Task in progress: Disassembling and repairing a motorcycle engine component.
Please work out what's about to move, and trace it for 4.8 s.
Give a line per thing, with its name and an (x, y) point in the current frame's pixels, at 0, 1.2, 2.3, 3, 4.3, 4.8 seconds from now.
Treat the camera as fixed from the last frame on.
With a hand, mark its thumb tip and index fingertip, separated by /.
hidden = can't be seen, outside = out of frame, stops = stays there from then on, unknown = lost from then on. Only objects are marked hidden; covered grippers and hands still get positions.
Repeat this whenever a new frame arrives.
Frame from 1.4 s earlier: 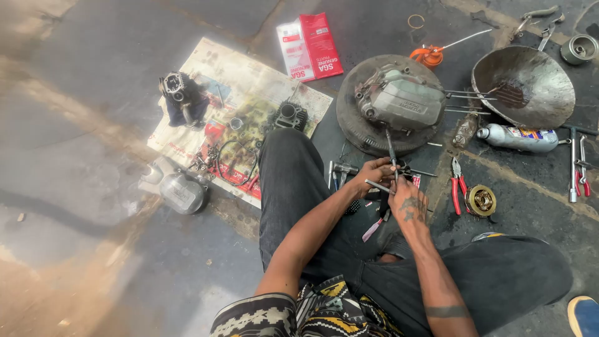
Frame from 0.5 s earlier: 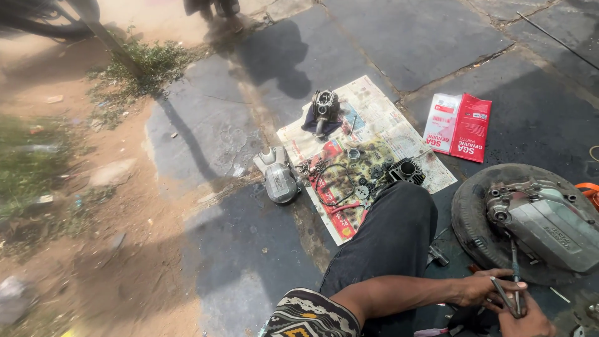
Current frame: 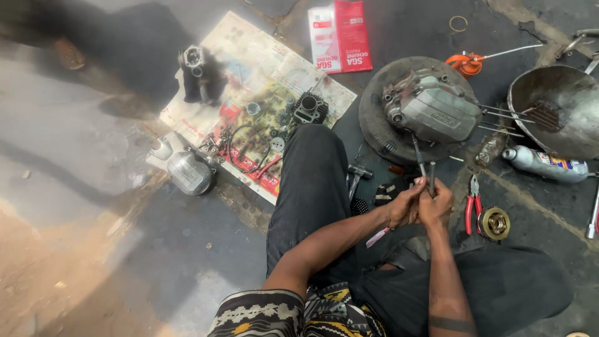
steel T-handle socket wrench: (422, 170) (418, 181) (431, 183) (434, 189) stops
left hand: (420, 178)/(442, 198) (422, 203)/(419, 228) (434, 205)/(431, 229) (400, 186)/(429, 198) (402, 177)/(442, 187) (400, 175)/(437, 188)
right hand: (422, 183)/(420, 179) (434, 201)/(431, 189) (443, 202)/(451, 199) (440, 219)/(450, 201) (449, 202)/(459, 205) (453, 202)/(464, 216)

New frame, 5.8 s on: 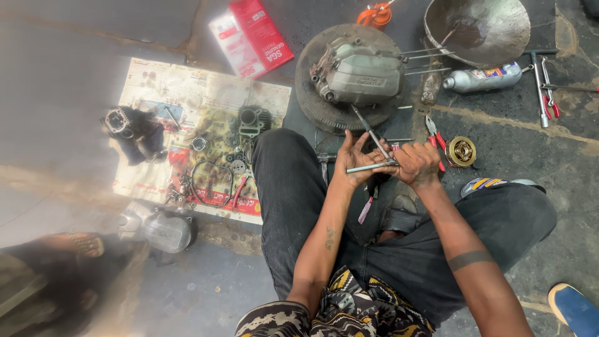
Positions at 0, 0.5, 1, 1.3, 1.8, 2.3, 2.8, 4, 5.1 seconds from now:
steel T-handle socket wrench: (378, 142) (376, 135) (369, 137) (368, 130) (364, 134) (359, 131) (351, 131) (349, 121) (352, 120)
left hand: (346, 134)/(367, 138) (342, 128)/(365, 128) (325, 139)/(358, 130) (353, 158)/(354, 151) (354, 146)/(354, 131) (349, 142)/(351, 129) (350, 140)/(347, 126) (351, 133)/(366, 123) (376, 137)/(366, 146)
right hand: (373, 168)/(404, 163) (393, 155)/(385, 142) (382, 152)/(378, 145) (382, 142)/(378, 135) (523, 190)/(533, 177) (595, 225)/outside (367, 151)/(368, 136) (361, 151)/(362, 145) (357, 157)/(365, 160)

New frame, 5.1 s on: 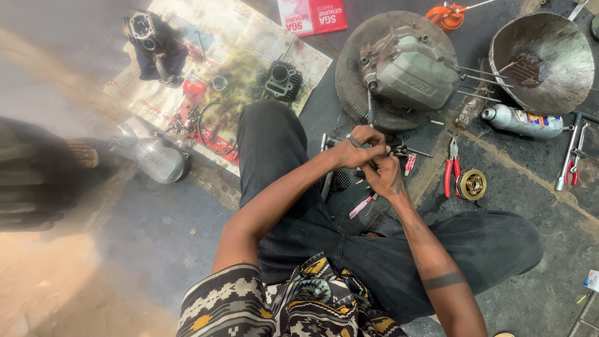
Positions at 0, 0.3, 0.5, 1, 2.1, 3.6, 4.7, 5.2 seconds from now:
steel T-handle socket wrench: (371, 124) (371, 124) (370, 124) (374, 123) (364, 111) (365, 104) stops
left hand: (388, 148)/(374, 153) (388, 151)/(374, 153) (387, 152)/(375, 153) (394, 151)/(379, 154) (381, 134)/(388, 118) (379, 96)/(390, 97) (362, 108)/(369, 134) (369, 124)/(378, 116)
right hand: (360, 161)/(367, 167) (360, 161)/(368, 167) (361, 160)/(368, 166) (362, 160)/(366, 165) (370, 152)/(372, 137) (364, 124)/(367, 118) (360, 140)/(365, 94) (373, 124)/(388, 117)

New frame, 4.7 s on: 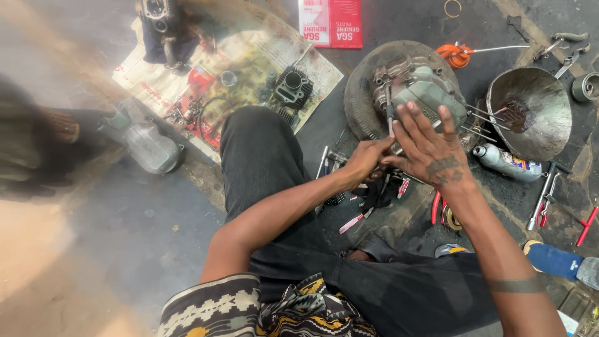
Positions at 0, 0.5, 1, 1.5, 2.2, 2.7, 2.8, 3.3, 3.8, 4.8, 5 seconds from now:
steel T-handle socket wrench: (391, 126) (390, 129) (391, 127) (394, 134) (393, 134) (396, 137) (398, 138) (398, 142) (399, 144) (395, 146) (420, 135)
left hand: (389, 131)/(388, 157) (395, 149)/(401, 142) (400, 145)/(385, 146) (393, 154)/(376, 148) (390, 166)/(379, 154) (390, 172)/(383, 152) (391, 171)/(382, 148) (396, 174)/(385, 142) (401, 182)/(392, 141) (370, 111)/(385, 112) (323, 87)/(357, 96)
right hand: (383, 163)/(397, 119) (399, 150)/(417, 146) (381, 154)/(414, 153) (390, 165)/(399, 125) (402, 166)/(387, 144) (400, 175)/(385, 152) (403, 175)/(387, 154) (396, 181)/(390, 164) (394, 186)/(385, 167) (392, 165)/(394, 152) (416, 162)/(421, 146)

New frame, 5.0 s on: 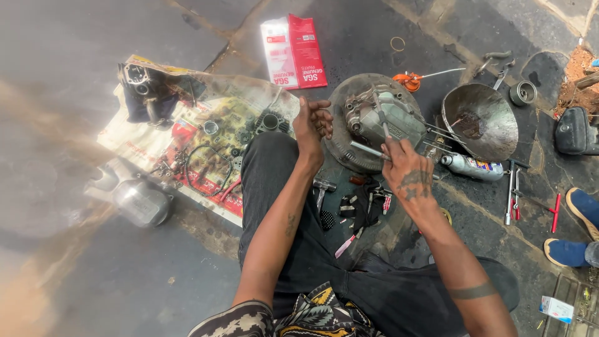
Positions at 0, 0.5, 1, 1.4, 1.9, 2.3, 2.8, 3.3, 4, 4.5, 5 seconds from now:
steel T-handle socket wrench: (386, 129) (384, 120) (379, 114) (384, 115) (375, 119) (374, 116) (395, 138) (383, 110) (383, 126) (384, 118) (386, 113)
left hand: (299, 100)/(329, 105) (334, 106)/(343, 119) (368, 129)/(363, 130) (379, 126)/(374, 126) (366, 84)/(364, 99) (358, 70)/(357, 84) (448, 94)/(417, 100) (398, 70)/(385, 82) (374, 112)/(381, 128) (380, 116)/(387, 130) (390, 120)/(389, 112)
right hand: (387, 152)/(388, 138) (393, 141)/(389, 128) (387, 129)/(381, 124) (396, 133)/(385, 126) (378, 127)/(382, 115) (373, 130)/(379, 120) (378, 143)/(380, 141) (375, 119)/(378, 114) (375, 100)/(376, 72) (389, 129)/(392, 101) (390, 129)/(398, 107)

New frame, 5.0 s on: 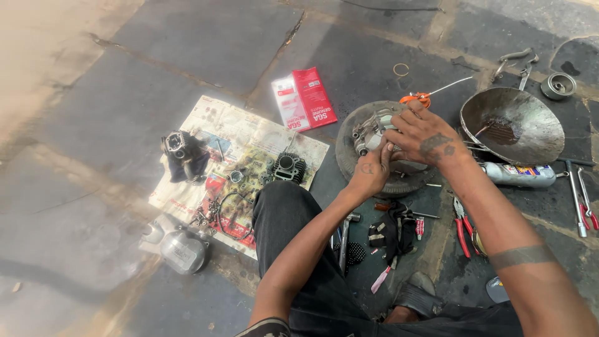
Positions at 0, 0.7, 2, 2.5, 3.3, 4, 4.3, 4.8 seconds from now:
left hand: (390, 145)/(390, 136) (390, 146)/(390, 140) (389, 164)/(381, 152) (379, 162)/(383, 152) (385, 163)/(376, 152) (386, 158)/(376, 149) (385, 156)/(376, 147) (378, 154)/(371, 144)
right hand: (392, 154)/(394, 132) (390, 157)/(397, 136) (391, 157)/(409, 140) (387, 164)/(411, 146) (383, 161)/(418, 152) (385, 163)/(419, 155) (384, 162)/(419, 157) (378, 162)/(415, 161)

